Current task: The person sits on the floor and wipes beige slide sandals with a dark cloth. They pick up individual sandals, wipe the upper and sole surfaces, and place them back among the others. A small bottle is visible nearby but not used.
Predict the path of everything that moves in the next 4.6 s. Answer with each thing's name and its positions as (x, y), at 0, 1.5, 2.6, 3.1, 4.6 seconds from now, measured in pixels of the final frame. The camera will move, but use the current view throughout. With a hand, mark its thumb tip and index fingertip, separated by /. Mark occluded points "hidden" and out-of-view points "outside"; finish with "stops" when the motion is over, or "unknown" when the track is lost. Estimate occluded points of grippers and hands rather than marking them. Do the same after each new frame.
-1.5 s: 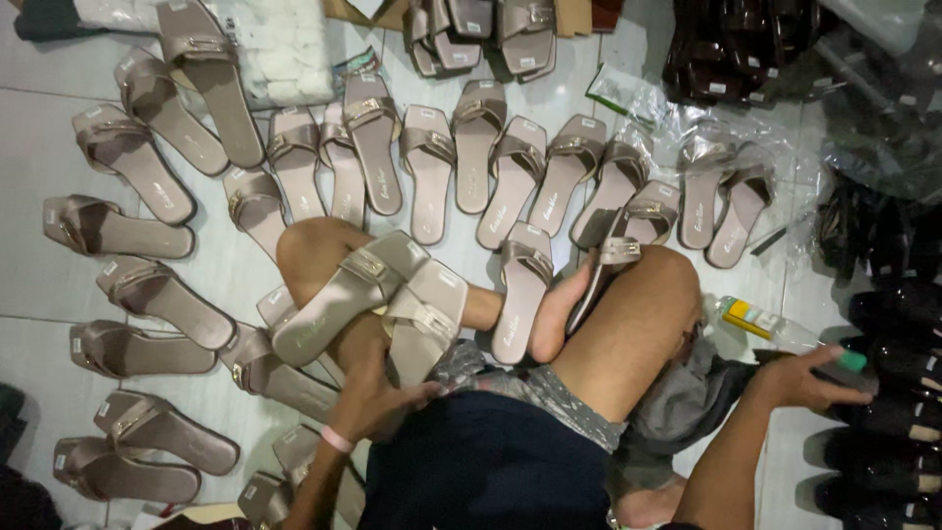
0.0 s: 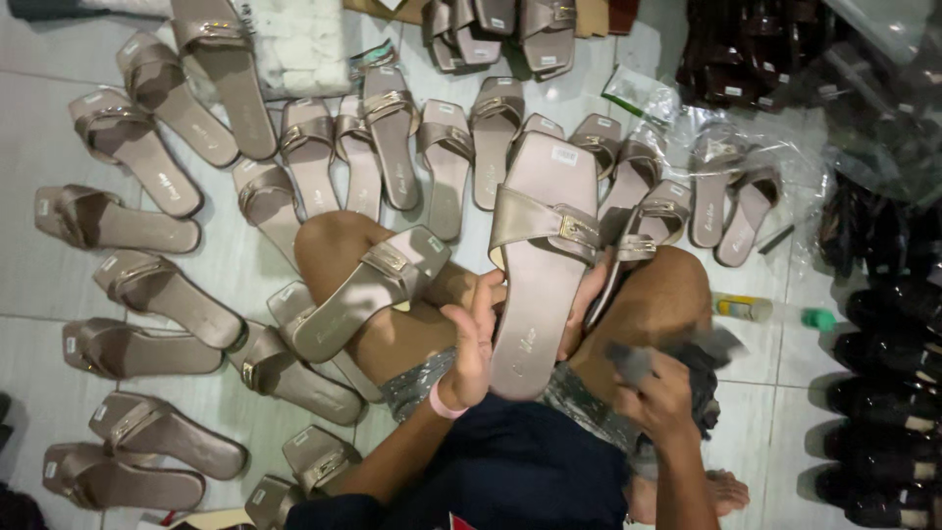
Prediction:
beige buckled slide sandal: (540, 262) (533, 252) (563, 267) (572, 298) (499, 335)
dark grey cloth: (670, 375) (651, 367) (655, 355) (668, 353) (659, 361)
left hand: (444, 307)/(514, 268) (440, 300)/(513, 269) (478, 345)/(533, 292) (539, 362)/(530, 321) (566, 459)/(560, 337)
right hand: (623, 385)/(627, 378) (554, 413)/(551, 404) (557, 337)/(566, 322) (590, 318)/(621, 285) (583, 363)/(585, 349)

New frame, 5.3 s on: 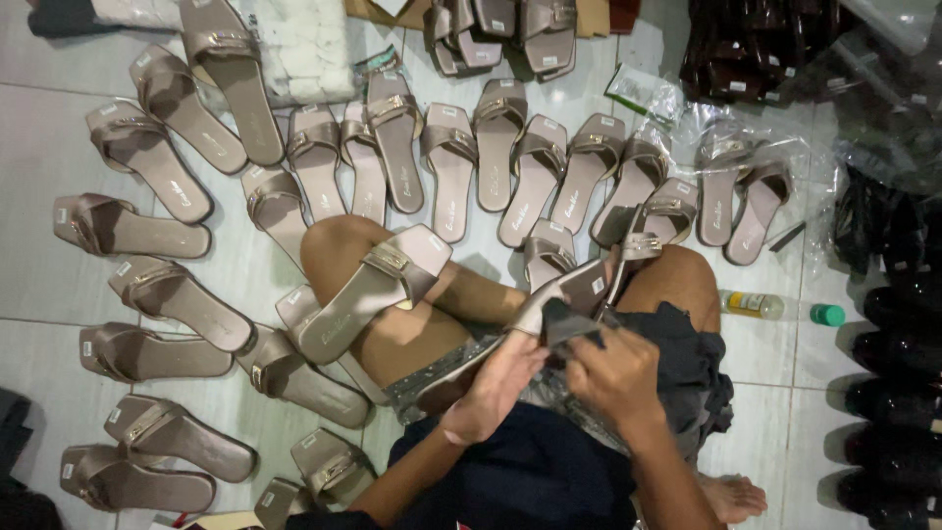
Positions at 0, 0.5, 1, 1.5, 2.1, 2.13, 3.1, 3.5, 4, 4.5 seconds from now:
beige buckled slide sandal: (523, 327) (524, 331) (534, 303) (462, 313) (449, 323) (452, 324) (443, 354) stops
dark grey cloth: (665, 361) (670, 363) (668, 373) (649, 369) (641, 365) (643, 365) (635, 358) stops
left hand: (516, 372)/(543, 314) (527, 347)/(560, 310) (402, 356)/(513, 277) (391, 313)/(453, 288) (357, 331)/(438, 298) (359, 332)/(438, 300) (448, 356)/(435, 333) (448, 359)/(435, 335) (450, 364)/(435, 334) (453, 370)/(435, 341)
right hand: (578, 354)/(577, 342) (552, 346)/(558, 334) (543, 387)/(559, 377) (521, 353)/(520, 336) (504, 376)/(506, 363) (501, 374)/(504, 361) (480, 344)/(476, 334) (479, 338)/(475, 330) (484, 329)/(481, 316) (472, 323)/(468, 313)

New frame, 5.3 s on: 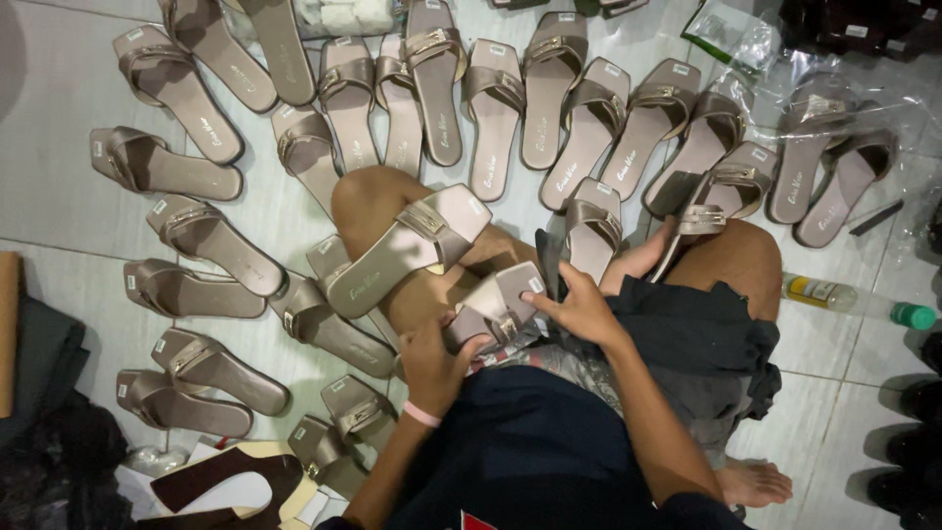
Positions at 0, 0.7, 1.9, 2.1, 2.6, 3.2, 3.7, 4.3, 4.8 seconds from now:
beige buckled slide sandal: (478, 324) (492, 337) (471, 310) (472, 304) (478, 308) (469, 284) (329, 268) outside outside
beige buckled slide sandal: (408, 250) (408, 250) (408, 250) (408, 250) (408, 250) (401, 248) (252, 279) outside outside
dark grey cloth: (689, 350) (685, 355) (675, 348) (676, 345) (681, 344) (612, 335) (593, 327) (646, 335) (693, 341)
left hand: (486, 340)/(451, 314) (481, 348)/(456, 324) (449, 316)/(445, 306) (450, 315)/(451, 309) (455, 312)/(446, 291) (439, 278)/(433, 260) (268, 297)/(258, 298) outside (448, 82)/(435, 64)
right hand: (524, 295)/(529, 268) (551, 303)/(548, 283) (536, 357)/(532, 332) (499, 361)/(500, 343) (521, 368)/(522, 352) (547, 336)/(544, 320) (548, 331)/(546, 312) (577, 263)/(590, 244) (767, 350)/(815, 361)

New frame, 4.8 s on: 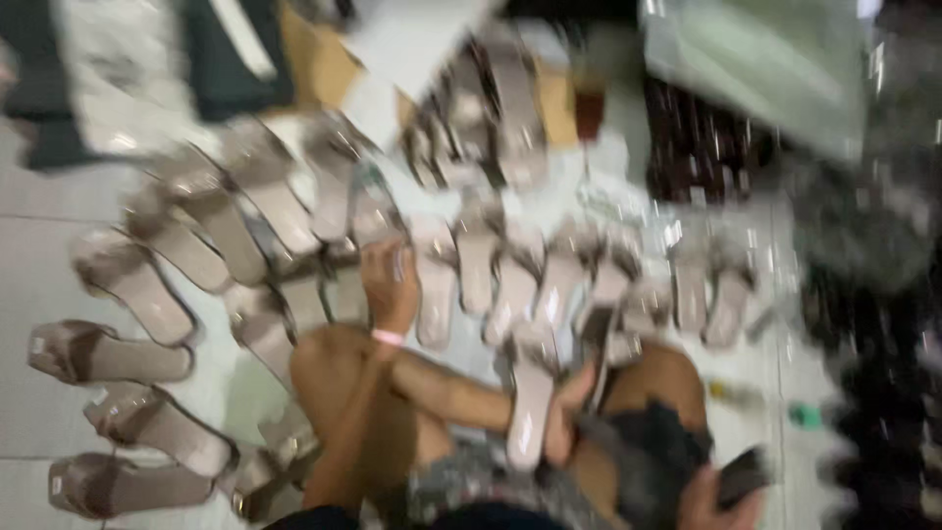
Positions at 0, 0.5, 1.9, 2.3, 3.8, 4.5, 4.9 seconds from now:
dark grey cloth: (662, 449) (753, 489) hidden hidden (743, 464) (744, 466) (737, 479)
small clear bottle with green cap and yellow label: (765, 405) (765, 405) hidden (803, 387) (843, 461) (899, 508) (817, 428)
beige buckled slide sandal: hidden hidden (550, 59) (571, 114) (461, 355) (354, 403) (380, 391)
beige buckled slide sandal: hidden hidden (572, 84) (587, 145) (458, 506) outside (392, 526)
nested pair of beige slide sandals: hidden hidden (527, 80) (562, 153) (451, 391) (461, 382) (461, 382)
left hand: (411, 261)/(399, 249) (543, 349)/(517, 327) (564, 109)/(520, 111) (558, 165)/(537, 142) (467, 395)/(450, 346) (372, 438)/(327, 383) (395, 407)/(359, 373)
right hand: (726, 446)/(768, 450) (841, 447)/(899, 466) unknown

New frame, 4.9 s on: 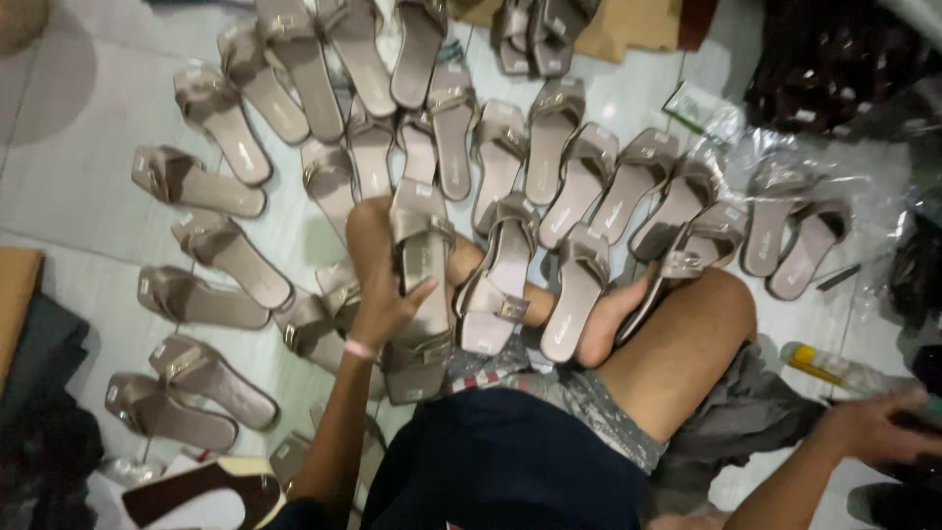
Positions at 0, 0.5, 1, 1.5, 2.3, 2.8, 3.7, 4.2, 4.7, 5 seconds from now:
dark grey cloth: (743, 427) (729, 429) (639, 395) (611, 390) (610, 380) (643, 389) (637, 389) (645, 394) (653, 389) (656, 393)
small clear bottle with green cap and yellow label: (846, 375) (817, 379) stops
beige buckled slide sandal: (421, 262) (409, 277) (405, 268) (384, 242) (392, 244) (474, 256) (483, 260) (491, 262) (504, 279) (515, 279)
beige buckled slide sandal: (419, 356) (413, 373) (411, 368) (412, 335) (442, 337) stops
left hand: (432, 279)/(405, 242) (412, 293)/(403, 258) (409, 276)/(386, 234) (373, 259)/(367, 224) (326, 249)/(415, 223) (420, 244)/(500, 239) (426, 242)/(513, 244) (442, 271)/(510, 250) (462, 294)/(521, 270) (479, 314)/(500, 255)
right hand: (920, 390)/outside (816, 388)/(859, 417) (513, 365)/(522, 361) (450, 397)/(443, 385) (503, 360)/(503, 355) (551, 325)/(551, 319) (554, 416)/(556, 410) (528, 381)/(526, 372) (545, 359)/(547, 352) (518, 337)/(558, 317)

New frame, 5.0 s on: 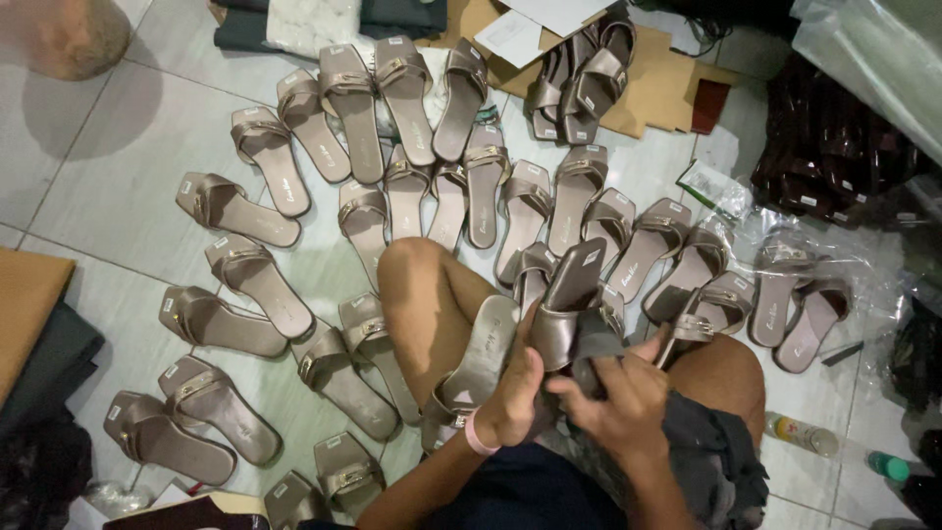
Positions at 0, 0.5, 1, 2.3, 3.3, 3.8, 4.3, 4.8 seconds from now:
dark grey cloth: (692, 442) (704, 465) (707, 451) (688, 422) (707, 434) (726, 442) stops
beige buckled slide sandal: (562, 317) (580, 340) (593, 373) (588, 418) (554, 418) stops
left hand: (529, 346)/(547, 293) (544, 374)/(559, 314) (556, 396)/(579, 337) (532, 385)/(587, 364) (552, 443)/(564, 355) (554, 435)/(556, 346) stops
right hand: (555, 374)/(595, 358) (560, 394)/(594, 387) (605, 378)/(648, 365) (652, 443)/(667, 402) (615, 464)/(628, 426) (595, 439)/(610, 387) (621, 469)/(619, 415) (605, 453)/(608, 404)

